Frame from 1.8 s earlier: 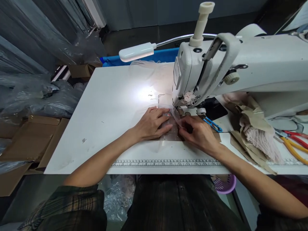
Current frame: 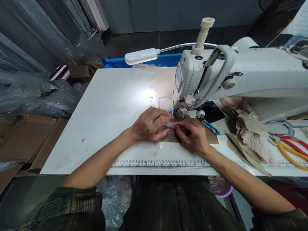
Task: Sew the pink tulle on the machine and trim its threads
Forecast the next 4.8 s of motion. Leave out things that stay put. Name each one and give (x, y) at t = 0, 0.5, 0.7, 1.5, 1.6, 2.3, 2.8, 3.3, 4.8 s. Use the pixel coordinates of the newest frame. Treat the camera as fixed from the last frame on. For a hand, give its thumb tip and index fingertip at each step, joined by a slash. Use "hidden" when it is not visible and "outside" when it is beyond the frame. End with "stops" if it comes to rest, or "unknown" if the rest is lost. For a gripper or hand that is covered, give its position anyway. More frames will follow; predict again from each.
left hand: (170, 130)/(171, 122) (169, 130)/(168, 129) (167, 128)/(168, 126) (172, 133)/(170, 133) (172, 132)/(170, 133) (172, 142)/(173, 138) (171, 140)/(172, 139) (173, 141)/(173, 140) (172, 144)/(171, 143)
right hand: (178, 129)/(175, 127) (182, 123)/(176, 122) (178, 124)/(172, 122) (179, 132)/(170, 127) (179, 131)/(170, 127) (180, 129)/(171, 123) (181, 131)/(173, 127) (183, 131)/(173, 128) (184, 132)/(174, 130)

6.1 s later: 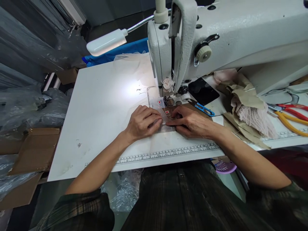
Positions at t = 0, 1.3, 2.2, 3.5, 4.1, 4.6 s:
sheer pink tulle: (163, 118) (163, 118) (160, 115) (160, 112) (161, 110) (162, 108)
left hand: (162, 123)/(162, 121) (163, 124)/(165, 115) (162, 116)/(164, 106) (163, 116)/(163, 110) (162, 118)/(164, 111) (163, 114)/(162, 107)
right hand: (177, 126)/(165, 127) (175, 126)/(165, 125) (172, 118)/(165, 117) (173, 119)/(164, 116) (173, 117)/(165, 111) (178, 111)/(172, 104)

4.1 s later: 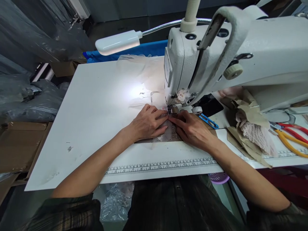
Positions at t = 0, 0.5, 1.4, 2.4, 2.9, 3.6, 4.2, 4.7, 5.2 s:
sheer pink tulle: (165, 118) (166, 116) (169, 119) (165, 115) (162, 109) (159, 105) (156, 103) (152, 98) (139, 114)
blue thread snips: (208, 121) (208, 121) (208, 121) (208, 121) (208, 121) (208, 121) (206, 118) (205, 116) (202, 117)
left hand: (166, 127)/(168, 119) (167, 122)/(166, 115) (170, 129)/(167, 130) (167, 135)/(169, 130) (167, 133)/(169, 124) (166, 129)/(168, 116) (166, 128)/(167, 112) (166, 128)/(167, 108) (156, 131)/(149, 123)
right hand: (177, 126)/(169, 119) (183, 121)/(177, 113) (182, 122)/(174, 117) (178, 127)/(169, 122) (177, 126)/(169, 118) (175, 124)/(169, 117) (183, 107)/(181, 116) (205, 118)/(200, 112) (208, 124)/(205, 121)

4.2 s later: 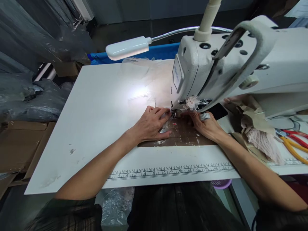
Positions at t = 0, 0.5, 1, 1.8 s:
sheer pink tulle: (160, 106) (157, 102) (144, 117) (138, 123)
blue thread snips: (212, 123) (209, 121) (206, 121) (175, 125)
left hand: (171, 132)/(172, 115) (171, 132)/(171, 112) (160, 134)/(153, 126) (158, 142)/(156, 131)
right hand: (188, 111)/(185, 120) (211, 123)/(205, 117) (213, 129)/(210, 125) (179, 131)/(178, 121)

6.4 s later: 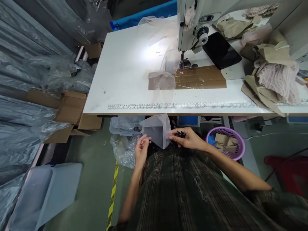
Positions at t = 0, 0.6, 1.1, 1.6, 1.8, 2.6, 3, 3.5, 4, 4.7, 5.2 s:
sheer pink tulle: (158, 128) (176, 134) (173, 129) (163, 131) (159, 133) (158, 134) (158, 123) (154, 114) (170, 137) (172, 129) (173, 129)
blue thread snips: (180, 135) (193, 135) (203, 124) (179, 125) (167, 127) (164, 129) (174, 127) (169, 122) (197, 150) (194, 120) (192, 122)
left hand: (149, 140)/(148, 136) (176, 128)/(173, 128) (166, 124)/(166, 124) (166, 130)/(167, 129) (161, 132)/(163, 132) (158, 132)/(160, 134) (154, 126)/(154, 126) (147, 136)/(146, 128) (176, 143)/(183, 143) (176, 122)/(175, 126) (175, 124)/(169, 124)
right hand: (168, 138)/(165, 138) (183, 144)/(182, 145) (189, 132)/(189, 135) (177, 128)/(173, 129) (166, 125)/(165, 133) (159, 129)/(165, 136) (164, 127)/(169, 130) (157, 125)/(160, 128) (183, 151)/(181, 148) (181, 125)/(181, 124) (181, 127)/(179, 127)

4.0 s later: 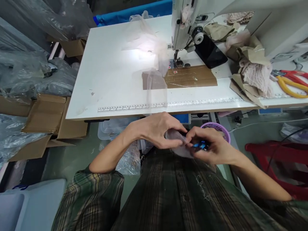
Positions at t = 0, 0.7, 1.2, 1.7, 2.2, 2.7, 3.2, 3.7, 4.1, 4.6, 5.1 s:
sheer pink tulle: (173, 136) (173, 127) (174, 128) (173, 130) (172, 130) (170, 131) (164, 132) (153, 130) (153, 133) (151, 136) (151, 138)
blue thread snips: (201, 146) (194, 117) (192, 119) (183, 122) (178, 123) (189, 127) (187, 135) (169, 121) (162, 126) (161, 129) (160, 132)
left hand: (181, 141)/(187, 140) (178, 120)/(176, 124) (177, 123)/(170, 123) (176, 124)/(170, 118) (175, 124)/(169, 116) (164, 126)/(162, 120) (154, 122)/(161, 119) (160, 129)/(160, 129) (160, 132)/(160, 133) (158, 133)/(158, 135) (145, 131)/(145, 127)
right hand: (188, 149)/(186, 146) (182, 122)/(181, 122) (182, 125)/(179, 125) (186, 117)/(181, 131) (180, 124)/(182, 132) (179, 131)/(179, 133) (177, 138)/(181, 143) (172, 119)/(170, 128) (160, 124)/(164, 132) (159, 128)/(165, 134) (153, 134)/(157, 135)

